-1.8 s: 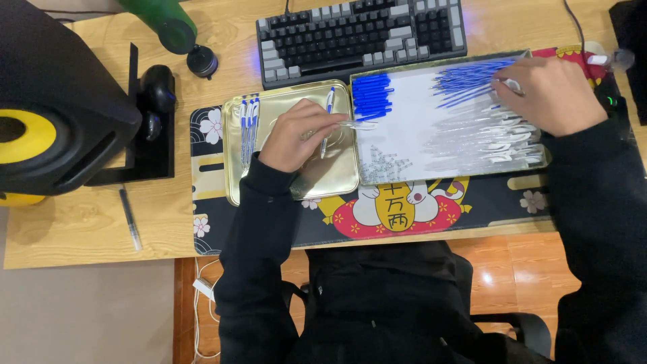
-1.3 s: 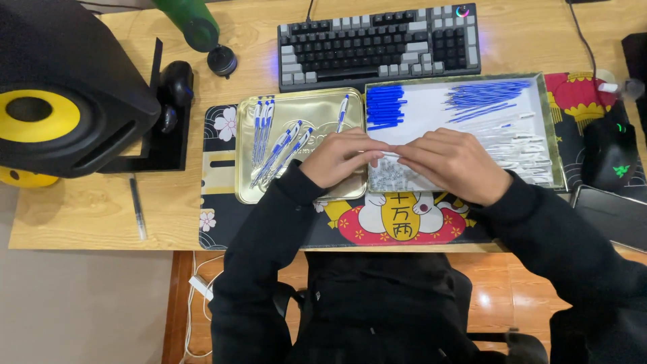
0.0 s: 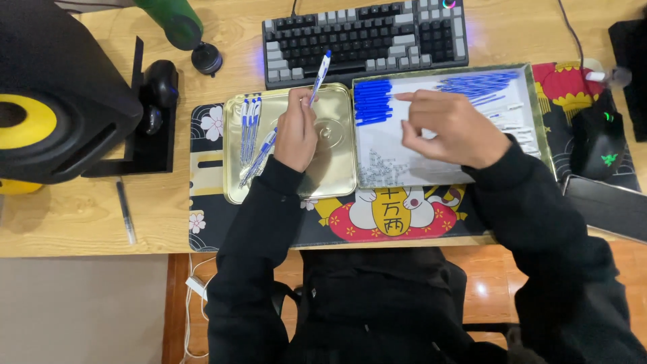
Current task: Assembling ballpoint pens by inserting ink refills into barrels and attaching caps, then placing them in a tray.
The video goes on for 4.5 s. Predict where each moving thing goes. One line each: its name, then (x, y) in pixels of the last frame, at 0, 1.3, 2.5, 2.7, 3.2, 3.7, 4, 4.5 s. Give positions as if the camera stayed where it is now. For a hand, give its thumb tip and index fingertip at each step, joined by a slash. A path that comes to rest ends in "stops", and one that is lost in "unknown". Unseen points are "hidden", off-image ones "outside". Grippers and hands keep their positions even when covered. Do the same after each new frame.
clear ballpoint pen with white clip: (315, 89) (360, 114) (354, 113) (352, 118) (336, 117) (327, 112) (330, 115) (334, 113)
blue pen cap: (328, 56) (380, 85) (383, 97) (386, 105) (392, 99) (380, 83) (371, 91) hidden
left hand: (302, 104)/(313, 101) (356, 127)/(364, 122) (343, 124)/(349, 116) (344, 127)/(351, 116) (327, 122)/(336, 124) (317, 118)/(327, 120) (323, 121)/(331, 123) (326, 122)/(333, 119)
right hand: (397, 129)/(417, 144) (374, 149)/(388, 164) (388, 110)/(383, 104) (382, 115)/(381, 80) (404, 101)/(402, 90) (383, 86)/(382, 77) (373, 96)/(373, 86) (448, 107)/(449, 99)

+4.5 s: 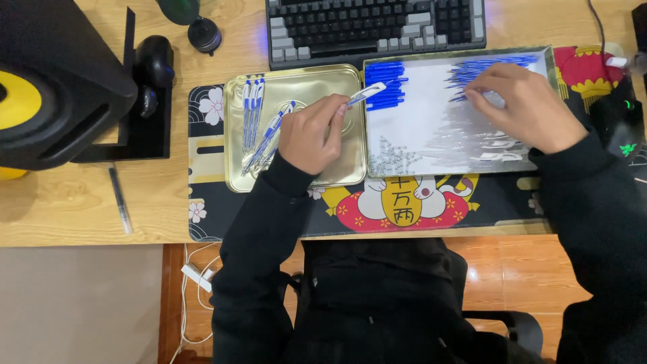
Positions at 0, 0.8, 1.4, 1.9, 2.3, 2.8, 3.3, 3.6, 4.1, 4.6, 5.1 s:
clear ballpoint pen with white clip: (353, 100) (356, 102) (357, 104) (358, 104) (357, 105) (376, 123) (375, 129) (367, 133) (361, 130) stops
blue ink refill: hidden hidden hidden hidden hidden (400, 121) (395, 137) (430, 149) (447, 124) (483, 91) hidden
left hand: (342, 109)/(349, 106) (347, 110)/(351, 107) (350, 113)/(353, 109) (351, 113)/(353, 108) (351, 113)/(353, 110) (367, 130)/(377, 115) (363, 128)/(380, 125) (366, 141)/(375, 129) (359, 133)/(368, 127) (357, 126)/(368, 124) (357, 126)/(368, 123)
right hand: (470, 96)/(471, 88) (481, 114)/(485, 104) (480, 109)/(487, 98) (485, 114)/(489, 111) (493, 114)/(492, 110) (441, 140)/(428, 98) (421, 144)/(407, 135) (459, 163)/(441, 147) (478, 136)/(464, 120) (500, 92)/(493, 77) (499, 98)/(497, 89)

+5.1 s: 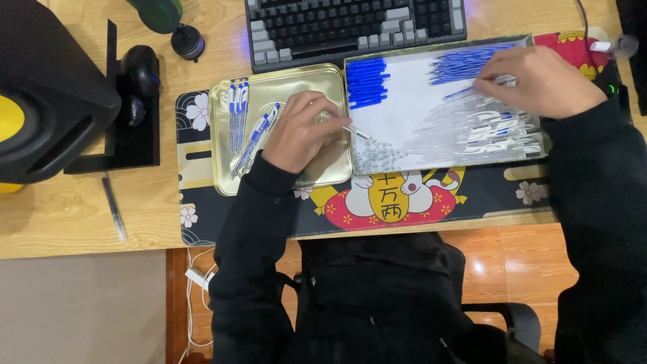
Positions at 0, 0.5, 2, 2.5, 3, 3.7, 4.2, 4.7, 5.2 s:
clear ballpoint pen with white clip: (345, 124) (343, 125) (398, 138) (484, 118) hidden hidden hidden hidden hidden
clear ballpoint pen with white clip: hidden hidden hidden hidden hidden hidden (335, 116) (366, 113) (367, 115)
left hand: (339, 125)/(348, 121) (341, 129)/(348, 121) (379, 152)/(390, 130) (304, 99)/(303, 88) (291, 112)/(285, 88) (275, 115)/(267, 109) (349, 118)/(355, 101) (361, 124)/(368, 103) (365, 128)/(368, 102)
right hand: (480, 90)/(479, 81) (473, 88)/(474, 87) (419, 165)/(410, 137) (510, 138)/(501, 118) (520, 137)/(511, 119) (434, 106)/(421, 76) (402, 148)/(390, 142) (383, 161)/(371, 157) (374, 169)/(362, 162)

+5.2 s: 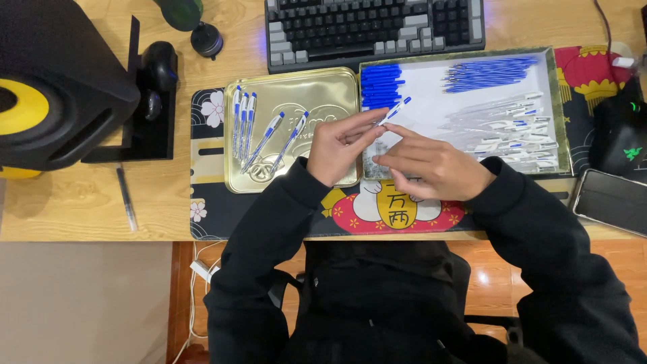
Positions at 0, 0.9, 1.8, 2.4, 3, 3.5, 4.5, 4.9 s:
clear ballpoint pen with white clip: (383, 119) (383, 124) (430, 149) (479, 150) (462, 147) (456, 152) stops
blue pen cap: (406, 100) (407, 101) (384, 143) (394, 145) (373, 77) hidden hidden hidden
left hand: (381, 132)/(385, 106) (381, 134)/(385, 99) (374, 148)/(386, 140) (375, 146)/(376, 158) (373, 82)/(365, 87) (372, 90)/(365, 79) (406, 69)/(416, 79) (396, 64)/(393, 64)
right hand: (387, 173)/(375, 165) (387, 143)/(374, 121) (423, 137)/(395, 144) (432, 150)/(414, 148) (417, 145)/(404, 139) (414, 150)/(401, 144) stops

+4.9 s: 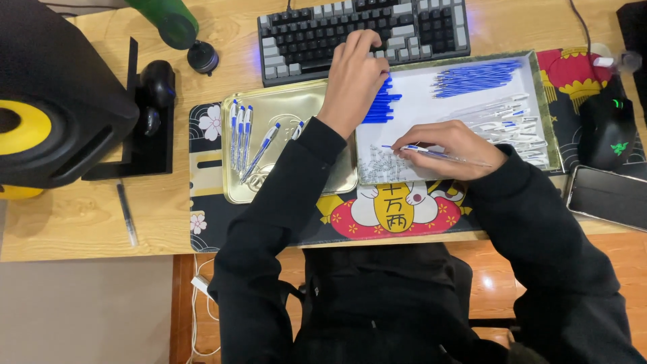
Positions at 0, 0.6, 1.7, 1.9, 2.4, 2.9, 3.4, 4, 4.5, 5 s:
clear ballpoint pen with white clip: (446, 156) (453, 152) (433, 161) (433, 157) (500, 126) (503, 135) hidden hidden hidden hidden
blue ink refill: (411, 150) (414, 145) (341, 122) (343, 121) (347, 116) (348, 115) (355, 116) (392, 127) (464, 89) (463, 108)
left hand: (387, 73)/(383, 73) (409, 107)/(413, 105) (318, 127)/(329, 121) (316, 126)/(327, 120) (321, 125)/(326, 119) (321, 128)/(327, 120) (329, 129)/(337, 122) (347, 140)/(357, 127) (297, 108)/(299, 107) (291, 107)/(294, 107)
right hand: (407, 155)/(394, 149) (411, 150)/(396, 147) (400, 152)/(377, 169) (408, 145)/(379, 164) (472, 112)/(466, 108) (502, 148)/(495, 129) (470, 147)/(464, 128) (386, 132)/(370, 128) (467, 93)/(471, 82) (470, 90)/(476, 84)

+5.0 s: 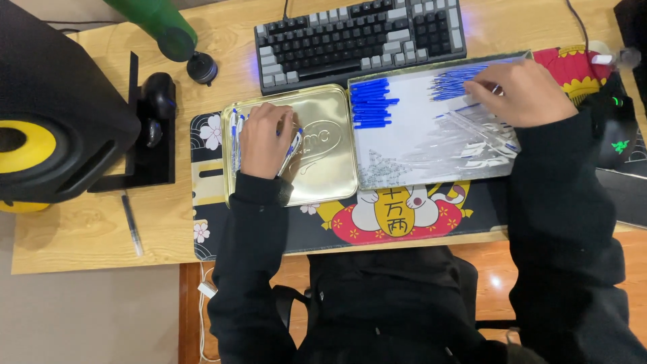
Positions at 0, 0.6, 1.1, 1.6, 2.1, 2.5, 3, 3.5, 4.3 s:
blue ink refill: (460, 109) (455, 110) (453, 106) (458, 88) hidden hidden hidden hidden hidden
clear ballpoint pen with white clip: (290, 153) (290, 153) (290, 153) (290, 153) (290, 153) (290, 153) (290, 153) (282, 151) (348, 157)
left hand: (288, 114)/(291, 114) (289, 117)/(293, 118) (288, 117)/(294, 125) (287, 117)/(291, 122) (296, 124)/(278, 137) (292, 121)/(284, 129) (288, 122)/(284, 126) (295, 149)/(285, 143) (368, 145)/(365, 108)
right hand: (466, 92)/(472, 85) (460, 100)/(464, 95) (458, 105)/(463, 103) (466, 91)/(471, 90) (464, 92)/(468, 86) (462, 127)/(454, 117) (466, 135)/(459, 130) (457, 114)/(451, 108) (377, 158)/(365, 138)

